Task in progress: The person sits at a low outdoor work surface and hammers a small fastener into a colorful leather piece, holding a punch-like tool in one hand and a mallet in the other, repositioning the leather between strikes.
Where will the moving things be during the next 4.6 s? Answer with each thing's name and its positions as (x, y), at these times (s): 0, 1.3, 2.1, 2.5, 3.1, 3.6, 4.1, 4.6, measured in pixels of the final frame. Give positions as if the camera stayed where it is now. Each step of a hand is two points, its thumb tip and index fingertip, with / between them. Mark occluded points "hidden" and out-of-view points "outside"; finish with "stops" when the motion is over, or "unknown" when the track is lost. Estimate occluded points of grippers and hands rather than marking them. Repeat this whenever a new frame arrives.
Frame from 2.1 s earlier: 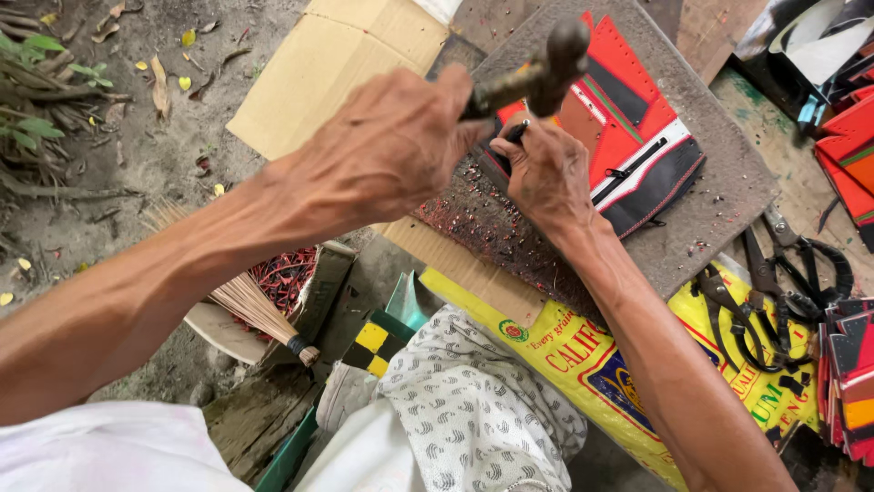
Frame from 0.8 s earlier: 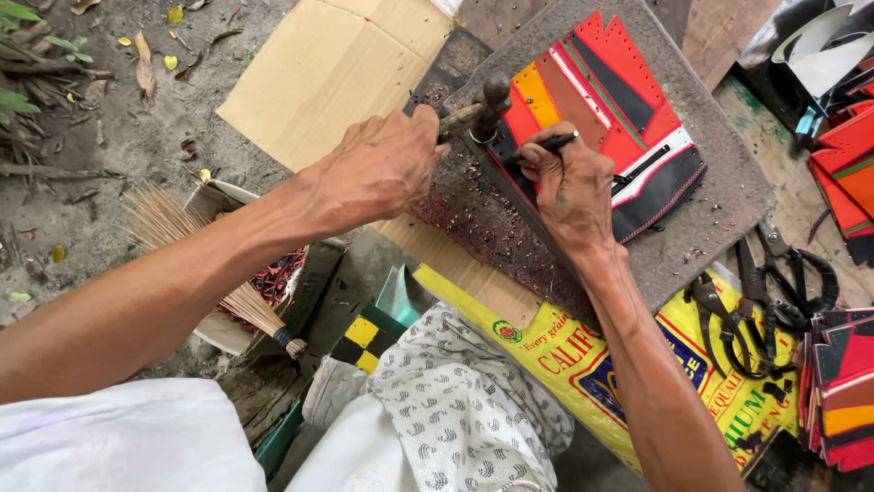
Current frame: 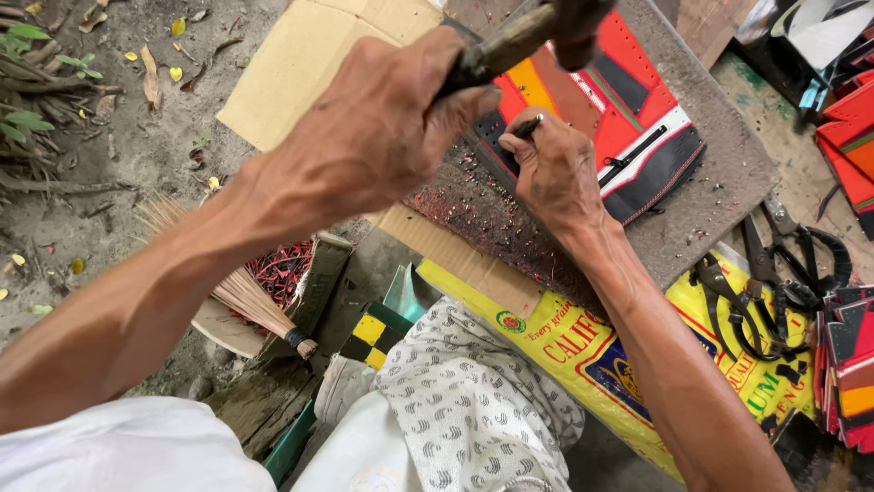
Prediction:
ball-peen hammer with wooden handle: (526, 37) (472, 122) (473, 125) (471, 126) (527, 102) (571, 10) (473, 101) (475, 129)
black metal hole punch: (526, 128) (535, 125) (546, 142) (534, 141) (524, 137) (519, 135) (522, 138) (559, 156)
left hand: (481, 105)/(443, 104) (446, 156)/(413, 149) (448, 161)/(414, 154) (443, 165)/(409, 157) (496, 142)/(453, 129) (513, 75)/(471, 66) (449, 134)/(407, 140) (451, 165)/(416, 162)
right hand: (505, 135)/(518, 132) (508, 118)/(526, 132) (530, 141)/(531, 148) (515, 147)/(527, 145) (505, 141)/(523, 135) (501, 141)/(520, 141) (506, 147)/(522, 141) (542, 149)/(540, 157)

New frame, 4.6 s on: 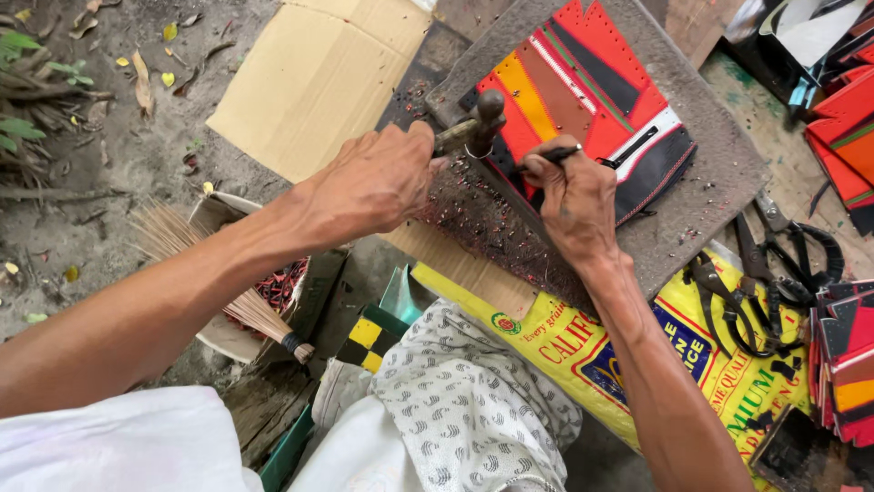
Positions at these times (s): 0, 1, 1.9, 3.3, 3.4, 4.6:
ball-peen hammer with wooden handle: (467, 130) (469, 126) outside (477, 139) (476, 138) (575, 75)
black metal hole punch: (552, 156) (528, 151) (520, 143) (554, 165) (554, 165) (534, 151)
left hand: (443, 167)/(409, 164) (446, 154)/(410, 152) (539, 57)/(483, 60) (455, 174)/(416, 168) (454, 175)/(415, 168) (525, 125)/(482, 114)
right hand: (535, 149)/(533, 158) (510, 157)/(524, 155) (497, 152)/(519, 153) (538, 162)/(537, 167) (535, 164)/(536, 168) (510, 153)/(528, 154)

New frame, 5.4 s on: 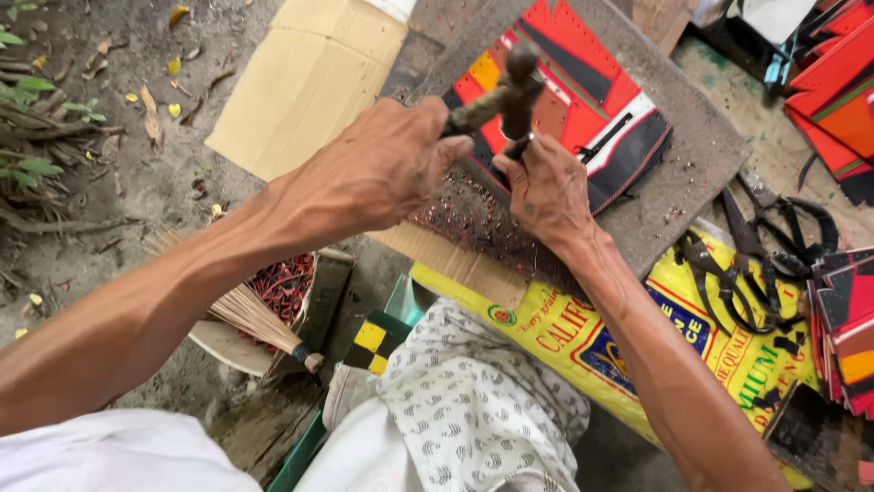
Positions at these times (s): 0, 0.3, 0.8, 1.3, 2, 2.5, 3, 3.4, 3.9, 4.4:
ball-peen hammer with wooden handle: (489, 105) (468, 153) (476, 161) (476, 162) (474, 161) (469, 153) (465, 144) (472, 148) (481, 150) (486, 151)
black metal hole punch: (516, 149) (535, 152) (551, 166) (547, 165) (539, 164) (535, 159) (531, 147) (544, 150) (555, 146) (559, 149)
left hand: (453, 146)/(417, 154) (444, 186)/(416, 179) (447, 195)/(425, 188) (448, 197)/(422, 190) (449, 199)/(419, 188) (442, 189)/(413, 178) (441, 180)/(410, 169) (447, 182)/(417, 173) (452, 185)/(426, 172) (459, 185)/(431, 175)
right hand: (499, 154)/(511, 149) (507, 149)/(525, 163) (532, 168)/(533, 171) (532, 169)/(530, 172) (531, 171)/(527, 176) (521, 165)/(521, 165) (514, 157)/(521, 157) (516, 154)/(528, 161) (522, 154)/(533, 161) (532, 153)/(536, 164)

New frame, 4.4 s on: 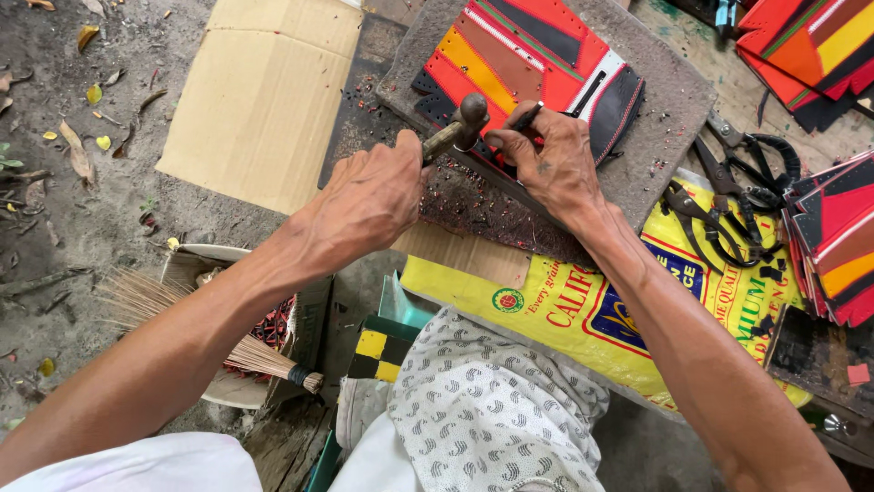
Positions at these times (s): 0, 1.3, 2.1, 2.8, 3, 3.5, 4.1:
ball-peen hammer with wooden handle: (451, 134) (429, 154) (449, 166) (453, 154) (443, 148) (431, 134) (426, 144)
black metal hole punch: (522, 122) (528, 142) (535, 156) (532, 159) (554, 148) (527, 161) (514, 146)
left hand: (429, 173)/(399, 167) (404, 193)/(377, 188) (423, 206)/(393, 196) (420, 188)/(389, 187) (414, 185)/(385, 182) (404, 173)/(372, 175) (400, 185)/(369, 182)
right hand: (496, 129)/(502, 140) (505, 137)/(506, 147) (517, 153)/(515, 161) (517, 152)/(511, 159) (545, 140)/(538, 148) (516, 155)/(509, 161) (497, 147)/(498, 153)

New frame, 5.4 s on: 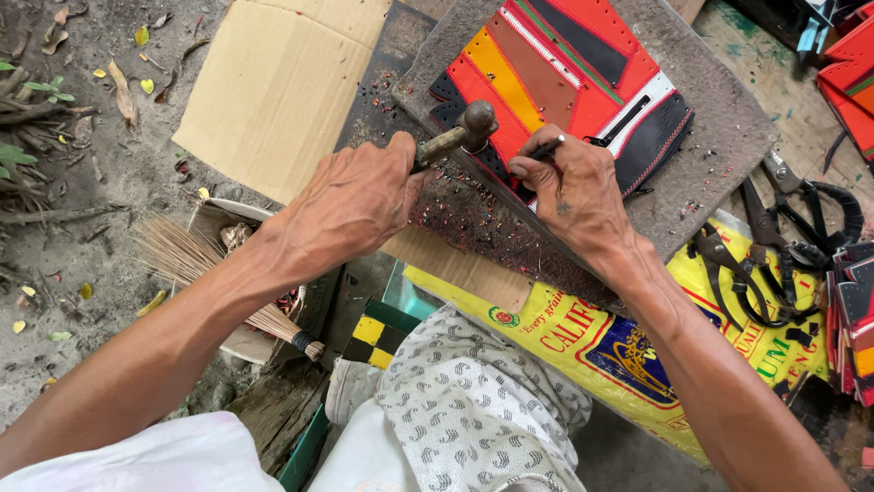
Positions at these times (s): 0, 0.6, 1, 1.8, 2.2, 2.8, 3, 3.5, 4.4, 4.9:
ball-peen hammer with wooden handle: (453, 138) (460, 123) (545, 83) (545, 84) (530, 97) (494, 107) (465, 126) (465, 125) (478, 125) (578, 92)
black metal hole punch: (541, 152) (534, 147) (530, 144) (525, 145) (522, 145) (515, 152) (526, 150) (564, 159) (549, 159) (537, 150)
left hand: (417, 178)/(391, 169) (437, 160)/(402, 152) (514, 136)/(471, 121) (523, 132)/(473, 109) (493, 137)/(453, 134) (462, 155)/(420, 142) (448, 161)/(415, 162) (444, 163)/(408, 156) (456, 156)/(421, 146) (519, 151)/(476, 135)
right hand: (520, 157)/(527, 165) (509, 154)/(525, 159) (510, 149)/(516, 148) (504, 149)/(519, 150) (500, 153)/(516, 151) (500, 154)/(519, 151) (504, 157)/(521, 156) (550, 157)/(546, 167) (525, 158)/(536, 164) (516, 154)/(534, 160)

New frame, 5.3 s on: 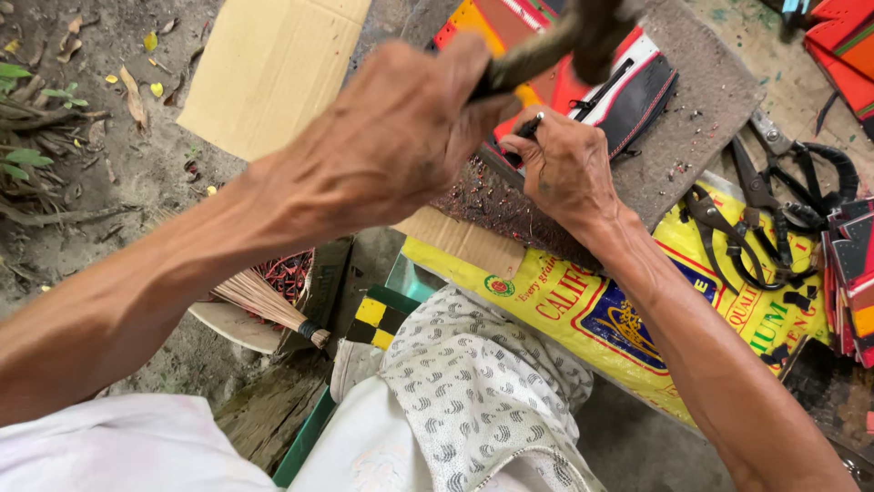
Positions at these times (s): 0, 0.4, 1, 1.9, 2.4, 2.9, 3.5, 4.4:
ball-peen hammer with wooden handle: (544, 51) (522, 82) (484, 81) (471, 113) (470, 115) (558, 36) (569, 63) (528, 70)
black metal hole punch: (526, 130) (523, 129) (524, 127) (555, 137) (551, 138) (544, 140) (539, 135) (535, 136)
left hand: (501, 104)/(461, 97) (489, 126)/(453, 109) (449, 129)/(416, 123) (447, 152)/(409, 147) (442, 156)/(407, 151) (497, 112)/(459, 106) (513, 114)/(476, 106) (476, 127)/(442, 120)
right hand: (508, 135)/(523, 135) (502, 135)/(522, 131) (508, 137)/(525, 132) (540, 137)/(542, 145) (533, 139)/(538, 147) (523, 144)/(537, 147) (516, 141)/(526, 143) (510, 143)/(524, 145)

